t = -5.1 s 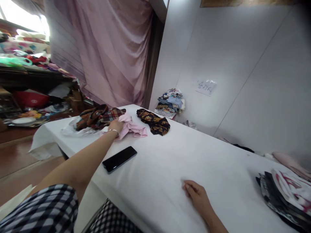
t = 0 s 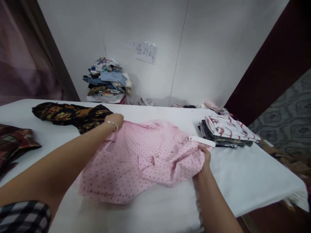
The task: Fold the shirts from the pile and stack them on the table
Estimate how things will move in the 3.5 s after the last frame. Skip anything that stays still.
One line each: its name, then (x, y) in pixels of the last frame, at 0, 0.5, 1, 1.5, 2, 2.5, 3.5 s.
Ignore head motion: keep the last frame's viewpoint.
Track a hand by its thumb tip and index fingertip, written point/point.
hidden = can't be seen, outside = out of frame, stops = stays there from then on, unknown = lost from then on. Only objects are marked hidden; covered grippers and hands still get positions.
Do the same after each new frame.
pink polka-dot shirt: (143, 159) (147, 151) (143, 150) (140, 158) (138, 163) (130, 172) (126, 194)

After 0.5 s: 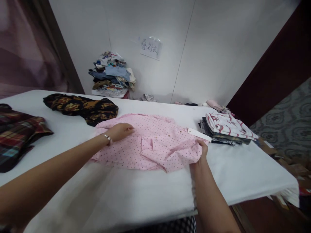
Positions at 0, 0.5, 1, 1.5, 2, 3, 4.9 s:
pink polka-dot shirt: (148, 142) (144, 142) (142, 148) (140, 151) (133, 158) (130, 173) hidden
left hand: (135, 130)/(134, 128) (136, 148)/(137, 139) (123, 157)/(126, 155) (110, 177)/(113, 165) (94, 186)/(104, 178) (95, 206)/(101, 205) unknown

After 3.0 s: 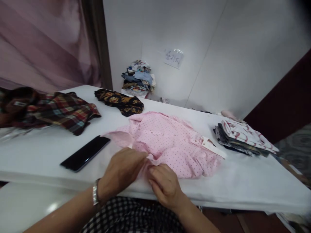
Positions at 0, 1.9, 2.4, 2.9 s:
pink polka-dot shirt: (165, 146) hidden (156, 134) (170, 141)

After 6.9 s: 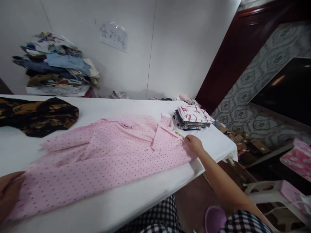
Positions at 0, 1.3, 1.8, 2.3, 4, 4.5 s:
pink polka-dot shirt: (117, 159) (114, 154) (110, 156) (115, 154) (123, 156) (127, 154)
right hand: (186, 138)/(185, 140) (167, 118)/(165, 118) (156, 169)/(151, 164) (186, 163)/(180, 155) (183, 160)/(178, 154) (183, 159)/(178, 154)

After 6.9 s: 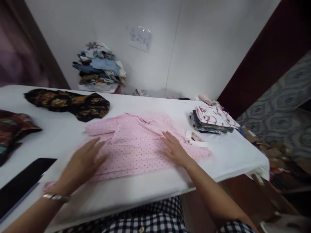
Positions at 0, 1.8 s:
left hand: (107, 156)/(105, 145) (144, 137)/(149, 135)
right hand: (163, 150)/(160, 138) (174, 132)/(171, 132)

